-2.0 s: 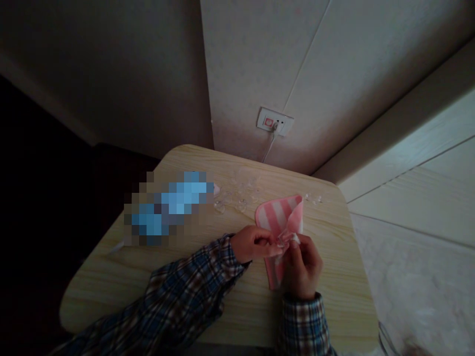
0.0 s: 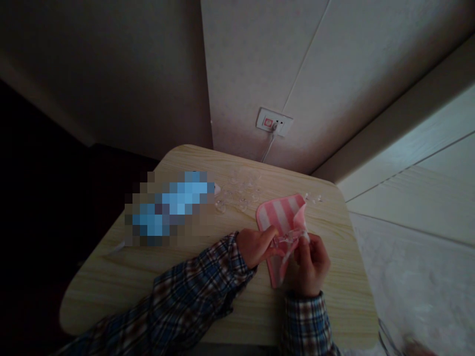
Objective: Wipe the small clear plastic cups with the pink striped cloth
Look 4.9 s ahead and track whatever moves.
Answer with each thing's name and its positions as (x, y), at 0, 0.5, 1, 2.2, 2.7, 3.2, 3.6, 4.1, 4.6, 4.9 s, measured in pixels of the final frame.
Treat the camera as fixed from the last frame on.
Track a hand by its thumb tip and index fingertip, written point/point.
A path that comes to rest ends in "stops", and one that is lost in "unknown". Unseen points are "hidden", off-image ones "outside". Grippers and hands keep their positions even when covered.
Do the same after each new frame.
left hand: (285, 256)/(274, 240) (285, 253)/(275, 241) (286, 243)/(274, 250) (280, 246)/(278, 235) (286, 257)/(279, 244) (286, 247)/(278, 251) (285, 246)/(279, 234) (284, 250)/(282, 235) (288, 256)/(281, 241) (293, 258)/(281, 257)

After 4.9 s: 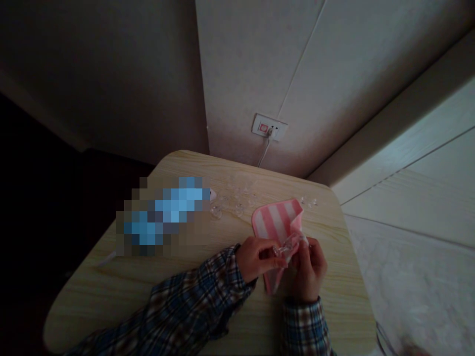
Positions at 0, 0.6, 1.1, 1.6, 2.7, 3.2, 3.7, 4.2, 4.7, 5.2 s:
small clear plastic cup: (286, 247) (287, 241) (285, 245) (284, 240) (285, 241) (285, 238) (286, 242) (280, 245) (282, 238) (278, 236)
left hand: (289, 264)/(278, 263) (282, 256)/(281, 239) (284, 263)/(279, 250) (281, 247)/(278, 242) (282, 249)/(276, 246) (278, 240)/(273, 244) (282, 255)/(273, 252) (277, 259)/(266, 261) (276, 236)/(266, 251) (271, 233)/(270, 244)
right hand: (304, 243)/(296, 245) (304, 242)/(296, 245) (304, 241)/(296, 245) (302, 243)/(296, 245) (302, 242)/(297, 248) (301, 242)/(295, 246) (305, 242)/(298, 246) (297, 242)/(292, 244) (293, 242)/(290, 244) (287, 243)/(286, 240)

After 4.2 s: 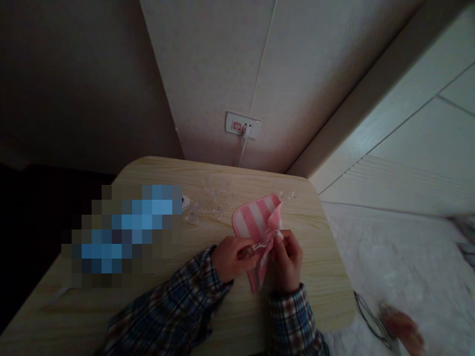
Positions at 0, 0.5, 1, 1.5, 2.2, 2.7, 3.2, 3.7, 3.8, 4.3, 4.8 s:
left hand: (260, 257)/(249, 262) (256, 235)/(248, 252) (251, 232)/(252, 243) (259, 244)/(255, 248) (258, 241)/(255, 246) (258, 243)/(256, 251) (259, 241)/(255, 251) (258, 242)/(256, 251) (259, 242)/(257, 253) (261, 244)/(259, 250) (259, 240)/(254, 252)
right hand: (278, 237)/(274, 240) (274, 238)/(272, 240) (268, 240)/(268, 237) (270, 239)/(269, 238) (270, 240)/(268, 239) (271, 240)/(269, 239) (271, 238)/(268, 238) (272, 238)/(269, 239) stops

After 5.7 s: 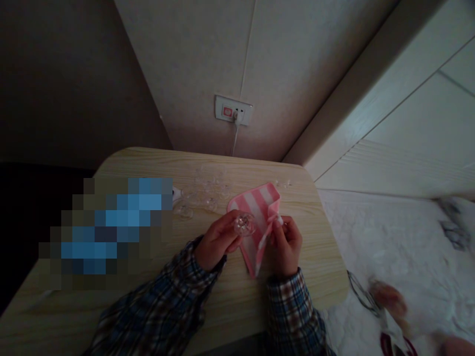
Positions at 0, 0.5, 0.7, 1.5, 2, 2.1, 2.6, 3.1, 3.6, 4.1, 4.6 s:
small clear plastic cup: (244, 224) (251, 215) (254, 222) (255, 224) stops
right hand: (277, 223)/(272, 222) (280, 222)/(274, 223) (280, 223)/(276, 221) (266, 228)/(262, 226) (263, 229)/(256, 226) (262, 229)/(256, 227) (268, 226)/(263, 235) (266, 226)/(262, 226) (266, 226)/(261, 226) (259, 233)/(255, 225) (264, 230)/(262, 223)

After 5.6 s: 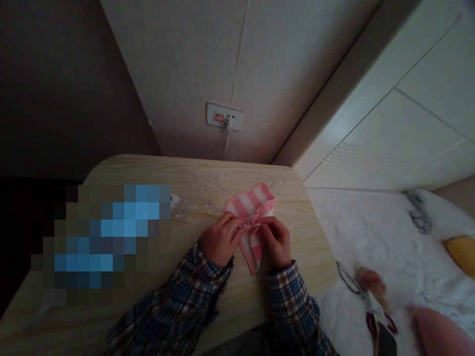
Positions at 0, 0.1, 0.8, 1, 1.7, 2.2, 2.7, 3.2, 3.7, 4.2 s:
left hand: (247, 227)/(245, 225) (247, 227)/(245, 224) (244, 226)/(243, 222) (245, 228)/(245, 224) (243, 226)/(243, 224) (242, 224)/(242, 221) (243, 227)/(242, 222) (248, 231)/(241, 238) (244, 230)/(244, 223) (246, 230)/(247, 229)
right hand: (263, 225)/(259, 223) (264, 225)/(262, 219) (262, 225)/(260, 222) (263, 224)/(261, 222) (262, 226)/(254, 223) (254, 229)/(250, 221) (255, 229)/(252, 225) (257, 230)/(254, 227) stops

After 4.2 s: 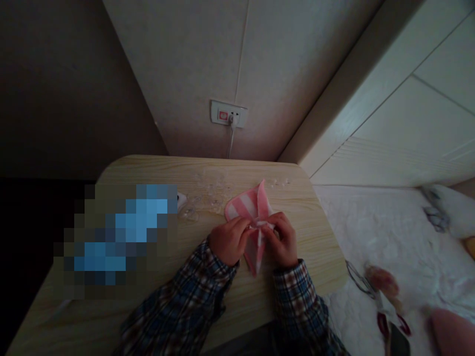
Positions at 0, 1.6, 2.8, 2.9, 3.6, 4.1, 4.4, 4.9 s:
left hand: (252, 229)/(253, 228) (255, 227)/(251, 242) (257, 231)/(256, 230) (258, 232)/(257, 228) (258, 230)/(253, 237) (259, 231)/(255, 233) (256, 231)/(253, 236) (257, 230)/(254, 232)

